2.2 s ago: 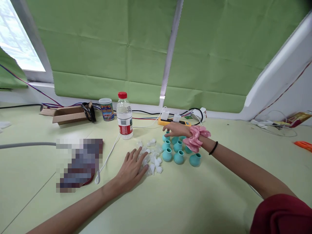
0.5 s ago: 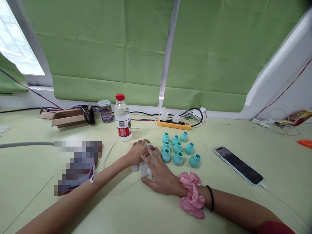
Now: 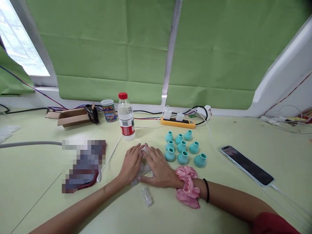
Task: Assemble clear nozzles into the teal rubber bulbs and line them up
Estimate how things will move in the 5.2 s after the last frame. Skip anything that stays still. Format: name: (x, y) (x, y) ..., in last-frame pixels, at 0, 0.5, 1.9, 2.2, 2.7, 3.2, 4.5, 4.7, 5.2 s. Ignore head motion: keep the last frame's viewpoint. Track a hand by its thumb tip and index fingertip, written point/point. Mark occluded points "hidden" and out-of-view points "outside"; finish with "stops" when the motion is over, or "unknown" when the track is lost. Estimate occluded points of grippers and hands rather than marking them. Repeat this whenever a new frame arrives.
clear plastic nozzle tube: hidden hidden (158, 172) (158, 167) (156, 164) (154, 162) (153, 168) stops
pile of translucent nozzle parts: (144, 168) (143, 166) (145, 154) stops
left hand: (142, 153)/(145, 146) (135, 152)/(141, 146) (136, 158)/(139, 158) (137, 166)/(142, 167) (143, 170)/(148, 166) (151, 170)/(151, 171) (148, 171)/(153, 167) stops
right hand: (139, 179)/(141, 150) (140, 201)/(130, 175) (153, 173)/(149, 167) (153, 170)/(152, 164) (156, 167)/(157, 164) (155, 166)/(157, 162) (151, 174)/(153, 168) (151, 174)/(152, 167) (151, 174)/(151, 166)

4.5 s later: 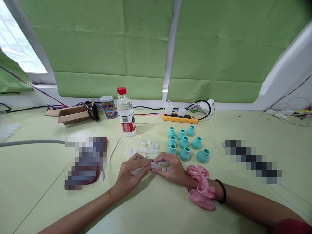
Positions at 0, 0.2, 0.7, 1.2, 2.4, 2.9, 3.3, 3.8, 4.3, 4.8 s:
clear plastic nozzle tube: (155, 165) (154, 165) (154, 165) (154, 165) (155, 164) (152, 171) (149, 177) (148, 175) (139, 171) (140, 168)
left hand: (149, 168)/(154, 164) (150, 167)/(154, 163) (149, 168)/(153, 164) (144, 168)/(153, 165) (147, 174)/(158, 163) (150, 173)/(156, 164) (154, 181)/(155, 178) (152, 177)/(154, 176) (147, 171)/(146, 170) (147, 167)/(150, 153)
right hand: (152, 171)/(154, 164) (152, 171)/(154, 164) (153, 171)/(152, 162) (152, 171)/(153, 164) (154, 169)/(156, 163) (153, 178)/(152, 172) (153, 180)/(152, 176) (154, 176)/(151, 172) (162, 153)/(158, 147) (164, 152)/(163, 144)

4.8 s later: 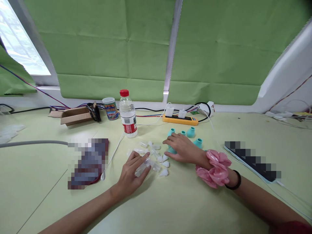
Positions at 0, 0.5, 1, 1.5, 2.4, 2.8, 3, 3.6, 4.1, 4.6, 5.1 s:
teal rubber bulb: (172, 150) (171, 151) (164, 160) (162, 162) (164, 164) (165, 164) (163, 165) (173, 153) (176, 145) (173, 153) (173, 154)
clear plastic nozzle tube: (142, 168) (144, 168) (141, 162) (142, 163) (148, 163) (151, 163) (151, 164) (161, 151) (170, 134) (159, 153) (160, 152)
left hand: (149, 167)/(152, 154) (150, 169)/(153, 157) (145, 165)/(148, 155) (148, 164)/(149, 154) (152, 168)/(149, 161) (154, 169)/(153, 160) (154, 170)/(154, 161) (163, 160)/(167, 148) (155, 149)/(158, 146) (146, 155)/(151, 154) (153, 154)/(157, 150)
right hand: (166, 153)/(164, 145) (173, 153)/(171, 150) (162, 169)/(157, 159) (156, 168)/(153, 163) (159, 168)/(156, 163) (161, 165)/(158, 162) (162, 163)/(160, 163) (163, 163)/(163, 158) (170, 137)/(167, 142) (165, 157)/(162, 154) (167, 157)/(164, 154)

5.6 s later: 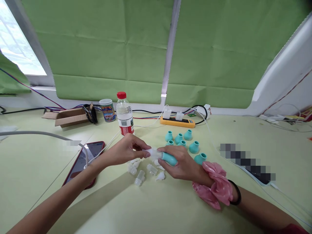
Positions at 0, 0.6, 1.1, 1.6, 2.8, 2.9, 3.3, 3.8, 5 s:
teal rubber bulb: (169, 159) (169, 157) (165, 140) (156, 136) stops
clear plastic nozzle tube: (157, 154) (157, 154) (161, 131) (158, 129) stops
clear plastic nozzle tube: hidden hidden hidden hidden (160, 167) (159, 167) (157, 168) (159, 164) (156, 160)
white cone nozzle tip: (150, 153) (150, 152) (159, 126) stops
small white plastic insert: hidden hidden hidden hidden hidden hidden (138, 149) (146, 152) (152, 158)
left hand: (149, 155)/(153, 154) (151, 156)/(156, 152) (148, 136)/(150, 138) (143, 156)/(149, 146) (139, 158)/(144, 158) (140, 157)/(143, 160) (141, 151)/(143, 152) (146, 154)/(147, 154) (152, 161)/(155, 158)
right hand: (161, 161)/(157, 154) (158, 161)/(155, 154) (159, 136)/(160, 134) (158, 131)/(156, 127) (157, 169)/(152, 163) (156, 168)/(151, 163) (154, 169)/(149, 163) (159, 167)/(156, 162) (156, 163)/(155, 159)

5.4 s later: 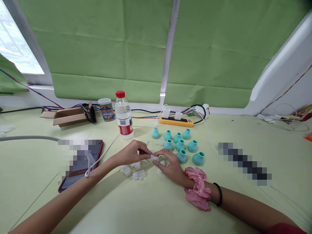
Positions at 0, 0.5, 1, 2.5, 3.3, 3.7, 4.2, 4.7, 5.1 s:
teal rubber bulb: (168, 145) (168, 145) (168, 145) (168, 145) (169, 144) (146, 152) (148, 155) (150, 160) (149, 159)
clear plastic nozzle tube: (155, 158) (154, 158) (155, 158) (154, 154) (178, 132) (164, 147) (164, 155) (165, 157) (161, 155)
left hand: (151, 157)/(153, 157) (152, 154)/(154, 159) (152, 154)/(154, 157) (156, 158)/(156, 152) (172, 146)/(170, 141) (152, 154)/(152, 149) (160, 166)/(157, 162) (160, 164)/(156, 163) (160, 161)/(157, 161)
right hand: (154, 161)/(154, 157) (155, 161)/(154, 157) (154, 161)/(154, 158) (157, 157)/(157, 154) (177, 134)/(180, 129) (167, 149)/(165, 145) (171, 162)/(162, 155) (166, 163)/(160, 157) (162, 157)/(157, 153)

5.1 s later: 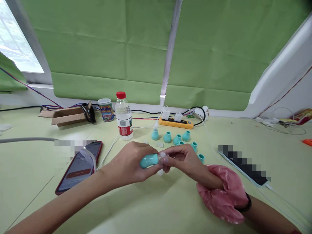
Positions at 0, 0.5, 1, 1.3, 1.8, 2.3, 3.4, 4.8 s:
teal rubber bulb: (149, 161) (140, 150) (145, 151) (143, 150) (143, 154) (144, 158) (171, 147) (171, 147)
clear plastic nozzle tube: (162, 157) (156, 147) (160, 148) (160, 148) (163, 154) (162, 156) (173, 139) (173, 139)
white cone nozzle tip: hidden hidden hidden (178, 142) (177, 156) (173, 157) (174, 136) (174, 136)
left hand: (161, 163)/(158, 163) (151, 153)/(154, 143) (157, 154)/(159, 143) (158, 154)/(159, 145) (162, 162)/(161, 152) (162, 163)/(163, 153) (145, 152)/(148, 150) (133, 157)/(140, 154)
right hand: (163, 159)/(157, 155) (156, 162)/(155, 162) (159, 161)/(154, 158) (176, 149)/(182, 143) (175, 166)/(183, 159) (171, 164)/(182, 159) (175, 133)/(174, 130) (147, 185)/(141, 167)

